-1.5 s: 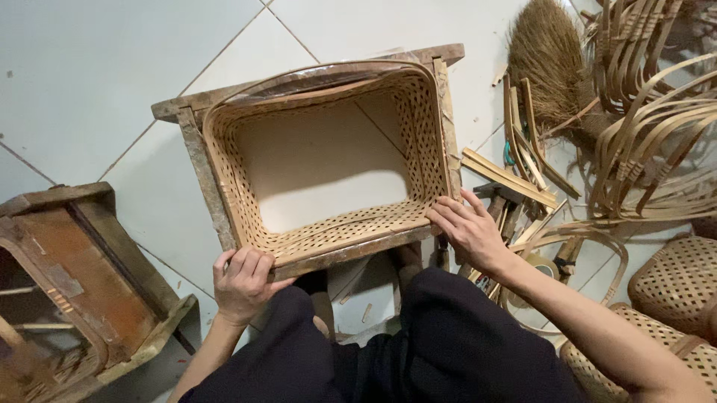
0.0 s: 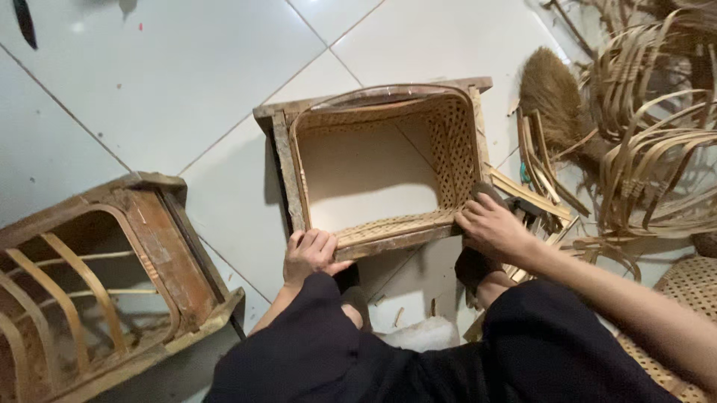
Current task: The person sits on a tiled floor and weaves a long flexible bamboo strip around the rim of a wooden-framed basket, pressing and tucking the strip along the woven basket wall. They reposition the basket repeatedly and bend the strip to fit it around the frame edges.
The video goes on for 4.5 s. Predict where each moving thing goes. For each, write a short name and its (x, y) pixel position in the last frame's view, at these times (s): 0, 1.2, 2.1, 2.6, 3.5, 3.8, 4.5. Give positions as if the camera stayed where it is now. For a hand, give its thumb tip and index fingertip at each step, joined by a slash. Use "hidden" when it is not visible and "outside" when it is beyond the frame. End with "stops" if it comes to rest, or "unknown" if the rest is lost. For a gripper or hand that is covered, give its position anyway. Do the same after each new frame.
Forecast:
long flexible bamboo rim strip: (379, 86) (383, 97) (381, 101) (380, 130) (382, 127) (379, 128) (376, 133)
left hand: (352, 262)/(331, 241) (338, 265)/(331, 254) (327, 255)/(324, 249) (290, 159)/(270, 154) (382, 136)/(394, 110) (387, 133)/(395, 122) (392, 130)/(392, 125)
right hand: (464, 238)/(458, 212) (299, 187)/(303, 179) (377, 98)/(376, 93) (386, 133)/(384, 128) (399, 136)/(390, 124) (465, 173)/(487, 159) (474, 173)/(477, 157)

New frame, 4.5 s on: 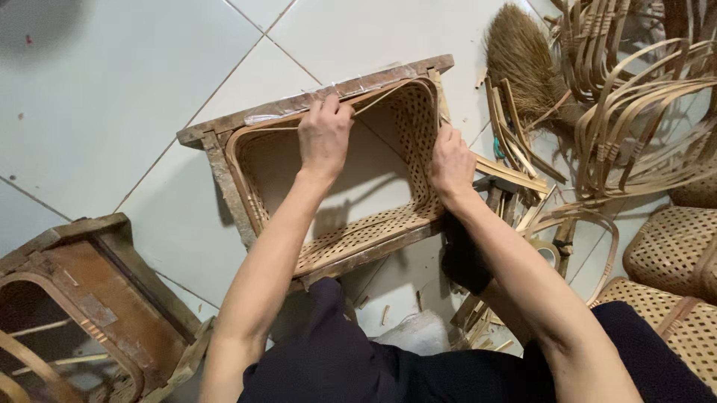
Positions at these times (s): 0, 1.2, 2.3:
wooden-framed woven basket: (334, 177) (341, 175) (349, 166)
long flexible bamboo rim strip: (332, 123) (336, 128) (338, 138)
left hand: (347, 119)/(346, 113) (350, 134)/(343, 113) (361, 128)/(321, 82)
right hand: (443, 153)/(444, 135) (480, 169)/(485, 157) (341, 262)/(344, 247)

